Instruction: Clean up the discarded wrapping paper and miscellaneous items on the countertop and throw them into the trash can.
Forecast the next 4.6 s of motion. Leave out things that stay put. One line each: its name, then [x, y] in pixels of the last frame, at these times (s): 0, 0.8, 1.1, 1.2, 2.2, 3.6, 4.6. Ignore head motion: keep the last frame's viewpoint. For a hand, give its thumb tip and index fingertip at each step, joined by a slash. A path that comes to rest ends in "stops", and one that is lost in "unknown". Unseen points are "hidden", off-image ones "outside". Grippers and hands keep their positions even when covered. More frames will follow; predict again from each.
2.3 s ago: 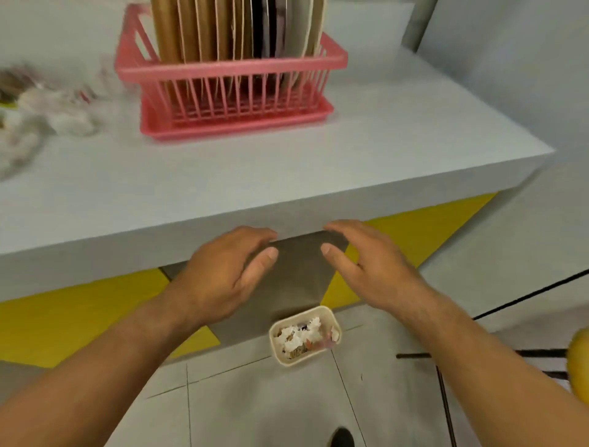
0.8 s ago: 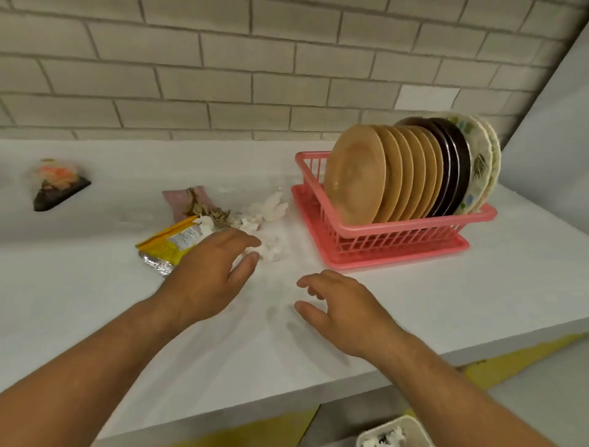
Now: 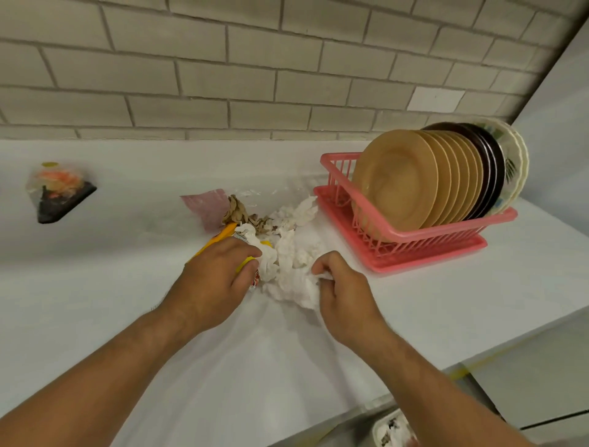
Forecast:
yellow snack wrapper: [224, 240] [224, 240] [224, 240] [224, 240] [224, 240] [242, 273] [346, 239]
white tissue wad: [296, 281] [396, 288] [404, 283] [402, 289] [371, 288] [341, 286] [436, 311]
left hand: [252, 260]/[259, 255] [326, 259]/[323, 234] [306, 259]/[321, 244] [309, 256]/[329, 247] [305, 179]/[303, 186] [241, 266]/[216, 266] [317, 251]/[319, 223]
right hand: [329, 285]/[312, 277] [382, 279]/[376, 275] [382, 306]/[384, 269] [396, 305]/[384, 270] [367, 281]/[357, 281] [325, 276]/[328, 294] [422, 314]/[417, 307]

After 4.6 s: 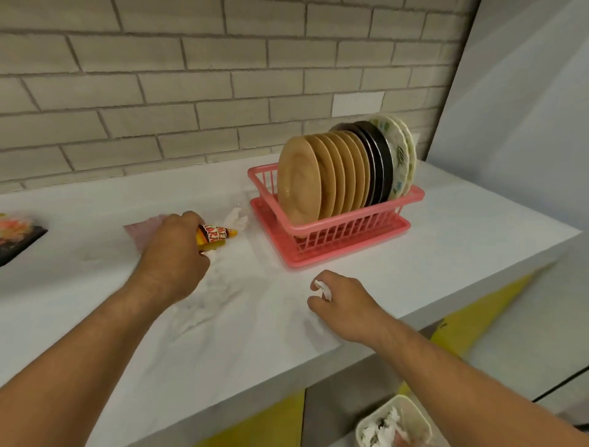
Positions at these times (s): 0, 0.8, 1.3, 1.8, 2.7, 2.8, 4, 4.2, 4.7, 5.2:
yellow snack wrapper: [214, 236] [386, 318] [436, 389] outside outside outside [376, 432] stops
white tissue wad: [322, 289] [442, 342] [498, 388] [484, 446] [403, 431] [406, 429] hidden hidden hidden hidden
long twisted white tissue: [204, 309] [204, 309] [204, 309] [204, 309] [204, 309] [204, 309] [204, 309] [204, 309] [204, 309] [219, 295]
left hand: [201, 251]/[201, 227] [408, 323]/[377, 324] [446, 391]/[451, 377] [430, 444]/outside [393, 436]/[372, 425] [392, 433]/[373, 423] [467, 343]/[423, 327] [423, 340]/[387, 321] [301, 309]/[286, 302] [200, 310]/[206, 294]
right hand: [310, 294]/[310, 290] [437, 327]/[424, 344] [494, 383]/[492, 386] outside/[471, 445] [403, 439]/[394, 416] [408, 438]/[398, 414] [485, 328]/[458, 301] [440, 328]/[420, 299] [351, 302]/[337, 283] [279, 294]/[275, 279]

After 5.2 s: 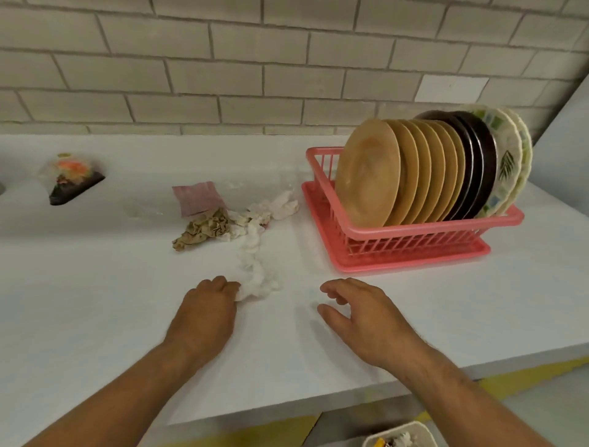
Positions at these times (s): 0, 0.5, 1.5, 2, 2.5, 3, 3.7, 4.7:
crumpled brown paper: [202, 229] [202, 229] [202, 229] [202, 229] [200, 225] [199, 211] [290, 274] [449, 360]
long twisted white tissue: [252, 284] [224, 254] [250, 272] [260, 269] [271, 265] [273, 261] [368, 283] [523, 401]
left hand: [231, 297]/[239, 280] [211, 233]/[201, 255] [185, 226]/[185, 263] [185, 236]/[199, 237] [184, 233]/[173, 246] [176, 185]/[187, 177] [298, 245]/[302, 237] [454, 375]/[476, 379]
right hand: [321, 304]/[317, 283] [268, 284]/[271, 273] [271, 269]/[257, 258] [283, 272]/[268, 269] [259, 263]/[260, 264] [260, 259]/[256, 260] [346, 267]/[360, 299] [526, 376]/[509, 397]

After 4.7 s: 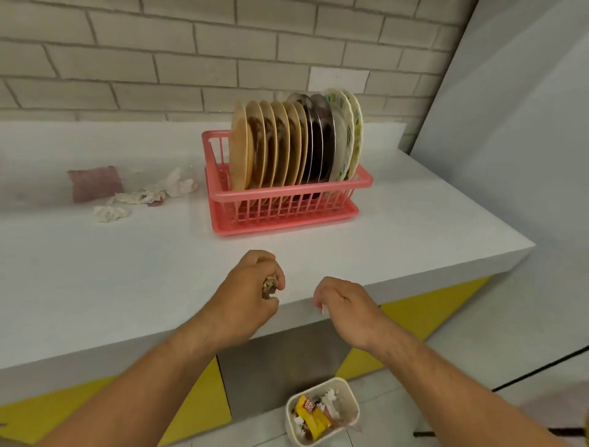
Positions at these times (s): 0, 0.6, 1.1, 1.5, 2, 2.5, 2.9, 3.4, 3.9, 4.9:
crumpled brown paper: [270, 285] [337, 409] [340, 402] stops
long twisted white tissue: [323, 309] [386, 418] [375, 442] [353, 411] [335, 409] stops
small crumpled white tissue: [110, 213] [110, 213] [110, 213] [110, 213] [110, 213] [110, 213] [110, 213] [110, 213] [110, 213] [83, 205]
left hand: [278, 298]/[283, 294] [343, 406]/[348, 400] [343, 406]/[339, 403] [336, 397]/[335, 387] [340, 397]/[335, 394] [354, 376]/[341, 371] [285, 322]/[279, 311] [187, 248]/[192, 242] [124, 225]/[120, 218] [81, 189]/[88, 197]
right hand: [326, 290]/[316, 308] [382, 419]/[380, 419] [369, 444]/[371, 443] [351, 410]/[348, 403] [357, 407]/[356, 392] [359, 399]/[353, 382] [313, 322]/[308, 301] [241, 250]/[242, 233] [186, 234]/[185, 220] [149, 194]/[149, 193]

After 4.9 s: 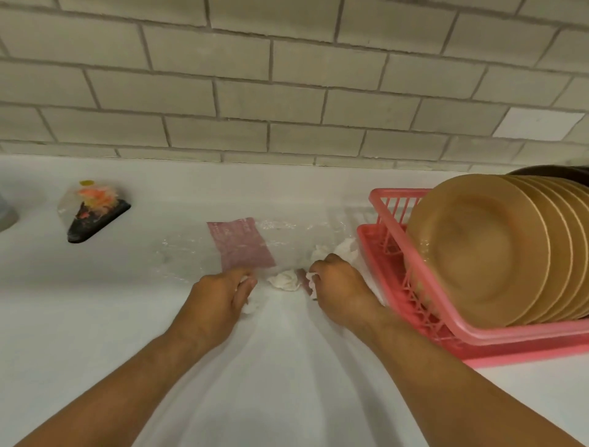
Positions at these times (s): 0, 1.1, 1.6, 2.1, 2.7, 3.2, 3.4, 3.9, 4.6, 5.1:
small crumpled white tissue: [248, 293] [283, 289] [278, 369] outside outside outside outside outside hidden hidden
stained white tissue scrap: [308, 281] hidden hidden outside outside outside outside outside outside outside
left hand: [253, 277]/[253, 283] [289, 292]/[281, 281] [286, 313]/[303, 313] outside/[503, 424] outside outside outside outside outside outside
right hand: [316, 277]/[310, 270] [356, 331]/[337, 313] [358, 349]/[362, 357] outside outside outside outside outside outside outside

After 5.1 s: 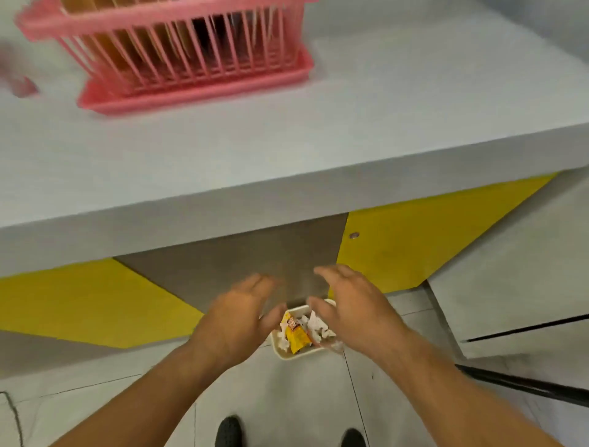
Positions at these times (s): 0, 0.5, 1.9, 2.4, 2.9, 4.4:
fluffy crumpled white tissue: [60, 50] [60, 50] [60, 50] [46, 63] [3, 77] outside
left hand: [286, 302]/[285, 276] outside/[12, 96] [24, 76]/[37, 83] outside outside outside
right hand: [307, 294]/[312, 264] [64, 146]/[99, 90] outside/[21, 66] [44, 57]/[54, 51] [3, 72]/[2, 47] outside/[3, 113]

